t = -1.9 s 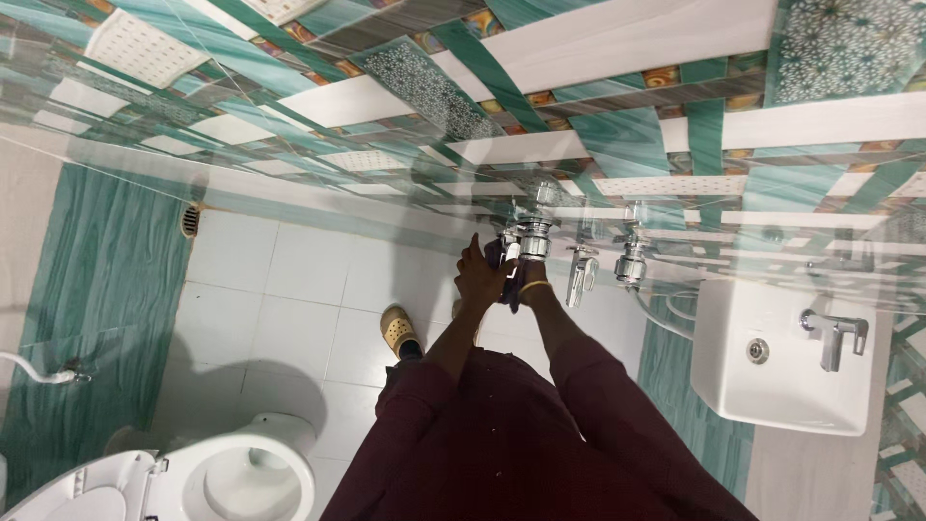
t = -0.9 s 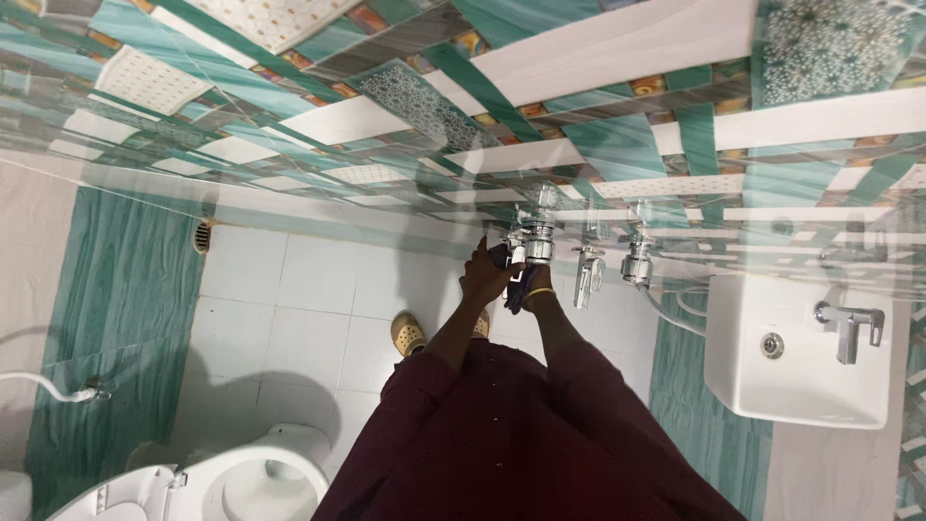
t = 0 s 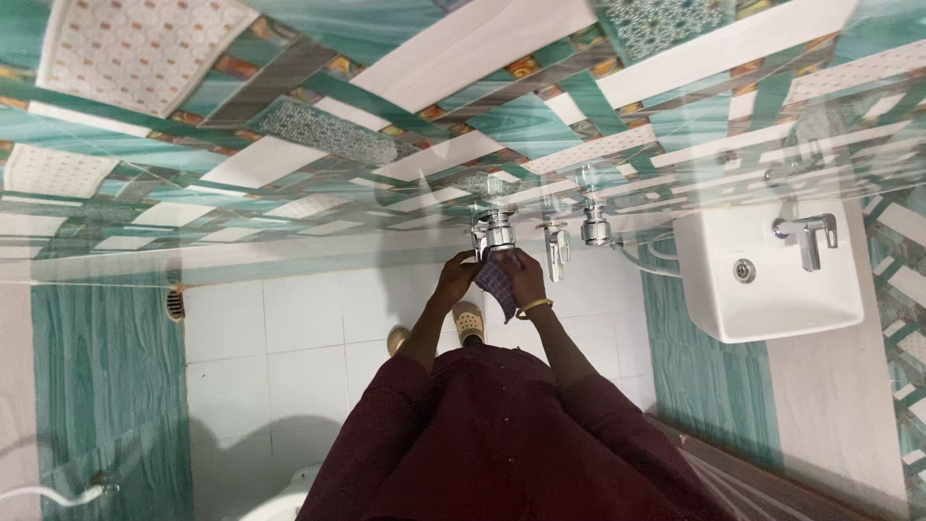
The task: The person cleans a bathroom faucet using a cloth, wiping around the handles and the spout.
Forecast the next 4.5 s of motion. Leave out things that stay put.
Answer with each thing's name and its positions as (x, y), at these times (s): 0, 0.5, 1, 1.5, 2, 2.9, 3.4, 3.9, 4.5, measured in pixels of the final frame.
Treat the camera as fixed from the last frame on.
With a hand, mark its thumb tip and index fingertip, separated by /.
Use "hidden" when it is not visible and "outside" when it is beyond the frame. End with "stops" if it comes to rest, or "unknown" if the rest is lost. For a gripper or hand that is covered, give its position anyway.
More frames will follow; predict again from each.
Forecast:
purple checkered cloth: (499, 281) (485, 229) (481, 233) (472, 247) (477, 243) (474, 237) stops
left hand: (484, 260)/(482, 245) (468, 257)/(469, 249) (468, 263)/(470, 250) (468, 262)/(470, 250) (470, 263)/(470, 249) (463, 266)/(465, 259) (462, 263)/(463, 253) (467, 263)/(467, 263) (458, 267)/(448, 257)
right hand: (502, 256)/(504, 253) (474, 231)/(493, 221) (463, 242)/(479, 233) (490, 227)/(486, 222) (494, 226)/(485, 223) (466, 234)/(480, 227) (456, 234)/(476, 224) (459, 238)/(477, 225) (470, 239)/(480, 226)

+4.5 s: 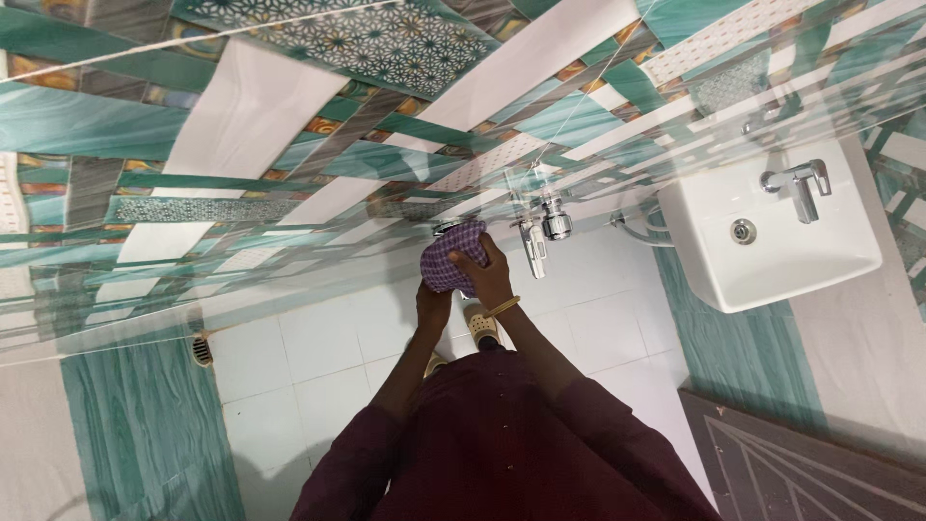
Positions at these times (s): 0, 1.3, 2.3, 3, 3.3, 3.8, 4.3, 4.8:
left hand: (453, 281)/(442, 272) (447, 266)/(449, 257) (455, 260)/(447, 246) (466, 264)/(442, 238) (471, 266)/(449, 241) (461, 275)/(441, 243) (462, 265)/(441, 242) (456, 273)/(454, 251)
right hand: (453, 257)/(463, 241) (468, 256)/(474, 242) (462, 253)/(469, 244) (473, 246)/(479, 238) (471, 244)/(477, 236) (461, 253)/(468, 240) (478, 252)/(473, 258) (504, 242)/(500, 237)

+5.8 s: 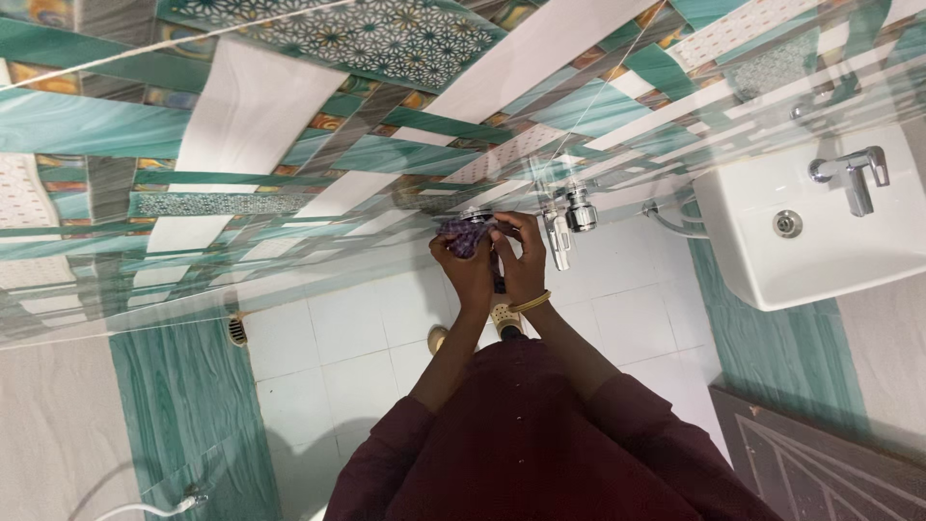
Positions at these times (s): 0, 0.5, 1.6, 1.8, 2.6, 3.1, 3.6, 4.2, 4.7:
purple checkered cloth: (467, 239) (488, 257) (488, 259) (489, 261) (465, 252) (466, 251) (475, 247) (489, 237) (470, 251)
left hand: (487, 233)/(454, 233) (476, 217)/(491, 215) (488, 220)/(489, 218) (475, 218)/(491, 215) (447, 239)/(475, 231) (437, 247)/(460, 235) (464, 240)/(462, 224) (497, 244)/(485, 222) (448, 240)/(463, 224)
right hand: (493, 233)/(497, 216) (508, 225)/(520, 205) (507, 227)/(510, 213) (512, 222)/(507, 211) (470, 240)/(462, 237) (480, 227)/(500, 212) (488, 221)/(495, 221) (511, 229)/(502, 228) (474, 229)/(482, 221)

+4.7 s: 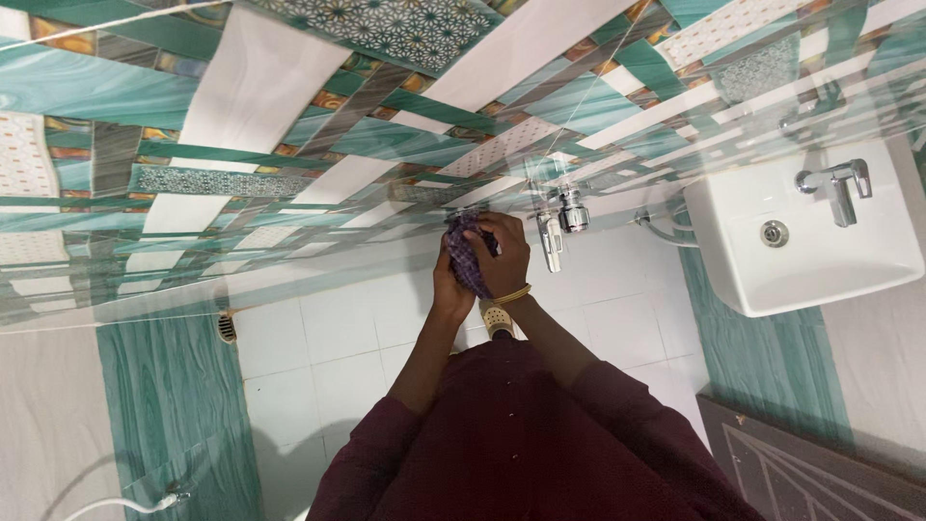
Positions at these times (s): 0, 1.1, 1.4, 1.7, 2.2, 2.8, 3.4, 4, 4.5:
purple checkered cloth: (466, 253) (481, 251) (479, 248) (468, 248) (482, 251) (490, 256) (465, 247) (471, 266) (441, 264)
left hand: (445, 242)/(460, 227) (480, 250)/(464, 231) (453, 248)/(470, 242) (443, 248)/(461, 236) (463, 246)/(462, 230) (457, 253)/(445, 241) (471, 252)/(467, 236) (460, 251)/(457, 246) (417, 252)/(424, 243)
right hand: (470, 231)/(479, 223) (505, 227)/(503, 231) (486, 229)/(489, 229) (453, 247)/(460, 234) (478, 240)/(488, 226) (492, 225)/(502, 215) (501, 227)/(499, 220) (487, 237)/(474, 235) (477, 238)/(484, 229)

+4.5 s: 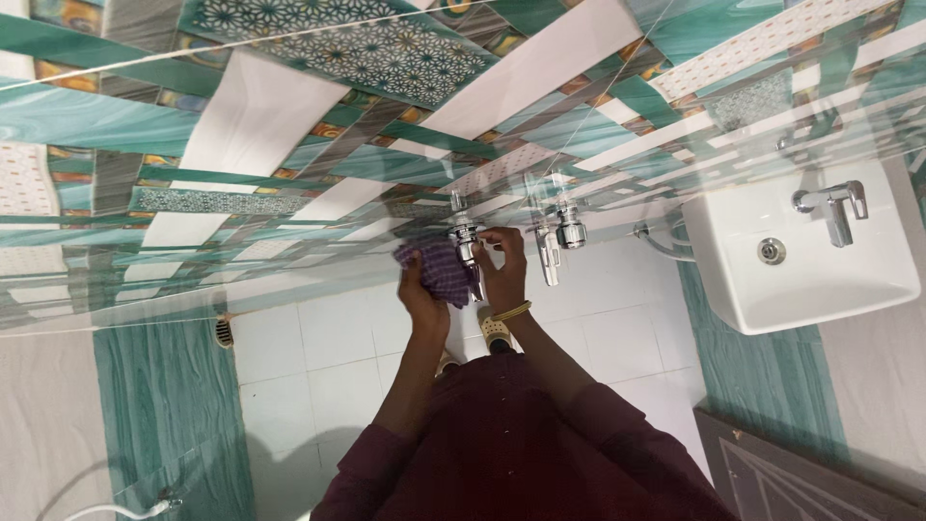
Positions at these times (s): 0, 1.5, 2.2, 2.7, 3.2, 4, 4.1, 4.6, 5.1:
purple checkered cloth: (438, 271) (461, 270) (446, 265) (459, 276) (492, 278) (504, 263) (503, 249) (452, 266) (482, 260)
left hand: (415, 258)/(421, 249) (469, 270)/(461, 250) (451, 278)/(451, 245) (463, 277)/(454, 251) (463, 266)/(459, 254) (472, 256)/(465, 242) (470, 258)/(462, 245) (456, 265)/(459, 243) (463, 258)/(473, 242)
right hand: (474, 245)/(481, 236) (459, 253)/(475, 239) (458, 257)/(472, 238) (459, 255)/(473, 231) (490, 276)/(494, 258) (498, 267)/(493, 243) (505, 261)/(499, 237) (457, 267)/(441, 256) (473, 277)/(474, 271)

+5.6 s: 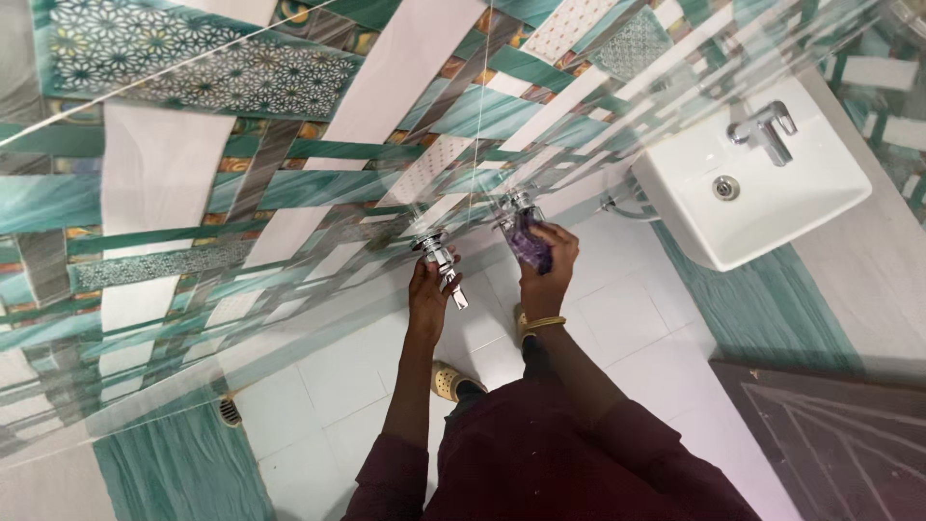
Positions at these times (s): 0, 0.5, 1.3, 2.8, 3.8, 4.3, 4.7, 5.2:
purple checkered cloth: (528, 242) (501, 247) (514, 255) (517, 224) (521, 231) (512, 231) (516, 241) (518, 248)
left hand: (429, 263)/(439, 252) (418, 278)/(429, 260) (422, 283)/(435, 270) (505, 231)/(485, 226) (512, 222)/(503, 227) (499, 227)/(491, 231) (488, 242)/(500, 233) (519, 248)/(499, 249)
right hand: (519, 254)/(533, 230) (505, 255)/(498, 240) (529, 224)/(497, 229) (539, 214)/(535, 201) (528, 245)/(531, 212) (518, 243)/(522, 215) (514, 261)/(516, 233) (527, 263)/(533, 243)

